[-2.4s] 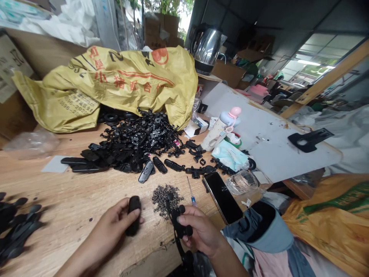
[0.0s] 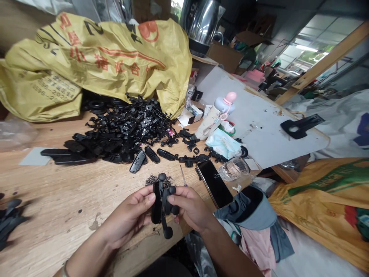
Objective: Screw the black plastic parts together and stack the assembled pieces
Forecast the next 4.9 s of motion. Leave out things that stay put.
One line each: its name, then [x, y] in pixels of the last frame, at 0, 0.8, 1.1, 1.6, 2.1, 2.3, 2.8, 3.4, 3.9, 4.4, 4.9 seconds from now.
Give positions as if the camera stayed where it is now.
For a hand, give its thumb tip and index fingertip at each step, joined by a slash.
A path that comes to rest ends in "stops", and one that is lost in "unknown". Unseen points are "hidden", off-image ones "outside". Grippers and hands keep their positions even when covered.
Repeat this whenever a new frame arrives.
black oval plastic base plate: [156, 202] [156, 207] [155, 208] [155, 208] [154, 211] [154, 208] [151, 209] [131, 212] stops
black plastic arm linkage with round knobs: [165, 204] [167, 206] [166, 208] [161, 210] [158, 213] [158, 211] [155, 210] [134, 211] stops
small purple-handled screwdriver: [184, 182] [184, 182] [184, 182] [184, 182] [184, 182] [184, 182] [184, 182] [182, 188] [156, 196] [149, 195] [153, 227]
left hand: [158, 196]/[168, 186] [160, 199]/[168, 193] [159, 200]/[168, 194] [158, 201]/[168, 197] [163, 196]/[168, 197] [163, 195]/[166, 195] [159, 197]/[160, 198] [142, 198]/[142, 201] stops
right hand: [168, 197]/[166, 202] [169, 201]/[167, 202] [166, 206]/[166, 207] [160, 209]/[169, 204] [158, 207]/[165, 205] [160, 206]/[164, 205] [169, 201]/[171, 200] [184, 190]/[182, 184] [154, 200]/[150, 193] [148, 198]/[142, 194] [153, 234]/[145, 229]

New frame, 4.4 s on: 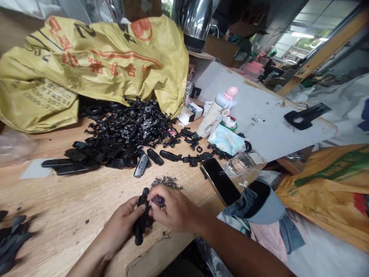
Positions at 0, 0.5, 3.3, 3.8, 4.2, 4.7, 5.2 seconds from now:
small purple-handled screwdriver: [156, 200] [164, 235] [211, 188] stops
black oval plastic base plate: [169, 155] [169, 155] hidden hidden [123, 220] stops
black plastic arm linkage with round knobs: hidden hidden hidden hidden [162, 152] [158, 199] [157, 214]
right hand: [156, 204]/[149, 200] [165, 242]/[157, 238] [142, 194]/[143, 179] [159, 130]/[161, 121] [167, 156]/[160, 137] [173, 193]/[174, 174] [170, 210]/[161, 208]

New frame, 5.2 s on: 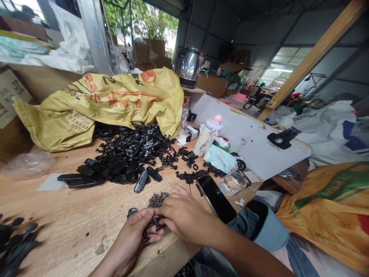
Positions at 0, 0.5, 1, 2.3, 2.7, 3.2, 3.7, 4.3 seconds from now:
black oval plastic base plate: [132, 213] [132, 213] [132, 213] [132, 213] [131, 219] [143, 221] [126, 219] [148, 221]
black plastic arm linkage with round knobs: [155, 223] [160, 212] [164, 205] [170, 211] [170, 214] [169, 221] [171, 223] [168, 233]
left hand: [157, 210]/[160, 214] [153, 204]/[155, 200] [159, 206]/[166, 206] [133, 205]/[133, 202] [142, 221]/[141, 212] [147, 215]/[151, 212] [130, 233]/[135, 215] [146, 217]/[151, 207]
right hand: [165, 219]/[158, 217] [157, 213]/[164, 210] [159, 199]/[163, 201] [166, 207]/[169, 209] [167, 210]/[166, 211] [166, 212]/[164, 212] [168, 214]/[167, 214] [166, 226]/[159, 226]

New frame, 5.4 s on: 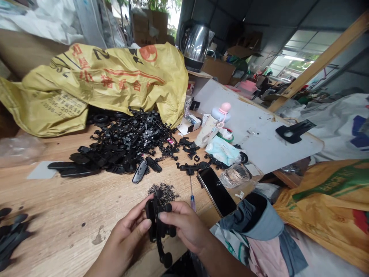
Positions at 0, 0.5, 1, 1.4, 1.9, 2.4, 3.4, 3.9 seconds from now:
small purple-handled screwdriver: [192, 195] [192, 195] [192, 195] [192, 195] [192, 195] [192, 195] [156, 205] [158, 196]
black oval plastic base plate: [151, 219] [153, 217] [153, 214] [153, 212] [155, 212] [152, 219] [136, 219] [137, 220]
black plastic arm linkage with round knobs: [163, 227] [166, 218] [165, 216] [164, 215] [160, 213] [154, 219] [140, 220] [140, 220]
left hand: [150, 219]/[152, 196] [152, 209]/[156, 192] [154, 206]/[160, 193] [156, 205]/[161, 194] [157, 205]/[162, 198] [158, 206]/[155, 207] [149, 206]/[146, 208] [147, 208]/[147, 206]
right hand: [160, 216]/[158, 219] [163, 208]/[159, 212] [161, 210]/[163, 213] [158, 212]/[162, 214] [156, 213]/[166, 210] [156, 217]/[163, 215] [158, 210]/[151, 205] [158, 199]/[153, 198]

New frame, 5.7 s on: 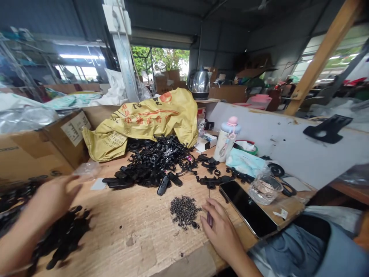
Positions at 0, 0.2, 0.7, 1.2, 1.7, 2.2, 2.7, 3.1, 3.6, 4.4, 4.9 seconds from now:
small purple-handled screwdriver: [209, 209] [206, 206] [210, 195] stops
black plastic arm linkage with round knobs: hidden hidden hidden hidden [177, 208] [177, 213] [176, 216] [181, 216] [172, 215] [179, 212] [194, 203]
right hand: [205, 216]/[202, 208] [207, 215]/[202, 208] [207, 218]/[197, 213] [209, 213]/[199, 211] [199, 216]/[195, 208] [184, 206]/[182, 217] [187, 219]/[177, 205] [182, 220]/[183, 221] [179, 215]/[178, 215] [177, 206]/[183, 211] [190, 198]/[197, 201]

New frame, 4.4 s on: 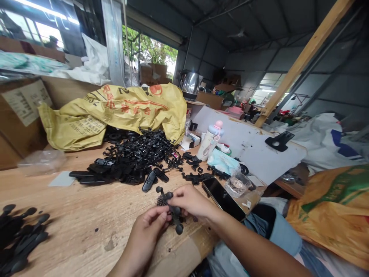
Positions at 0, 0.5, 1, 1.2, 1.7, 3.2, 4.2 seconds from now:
small purple-handled screwdriver: [194, 215] [194, 215] [194, 215] [194, 215] [194, 215] [194, 215] [198, 200]
black oval plastic base plate: [149, 182] [152, 177] [144, 192] [163, 227] [170, 238] [172, 235] [159, 233]
black plastic arm linkage with round knobs: [171, 209] [187, 199] [200, 201] [197, 214] [180, 226] [184, 230] [164, 232]
left hand: [169, 212]/[171, 210] [151, 181]/[148, 179] [147, 197]/[147, 192] [164, 218]/[164, 212] [171, 231]/[172, 215] [172, 228]/[175, 212] [169, 217]/[169, 220]
right hand: [169, 203]/[176, 208] [182, 194]/[190, 197] [195, 195]/[199, 198] [191, 204]/[192, 209] [175, 215]/[177, 223] [177, 222]/[183, 227] [196, 207]/[192, 207]

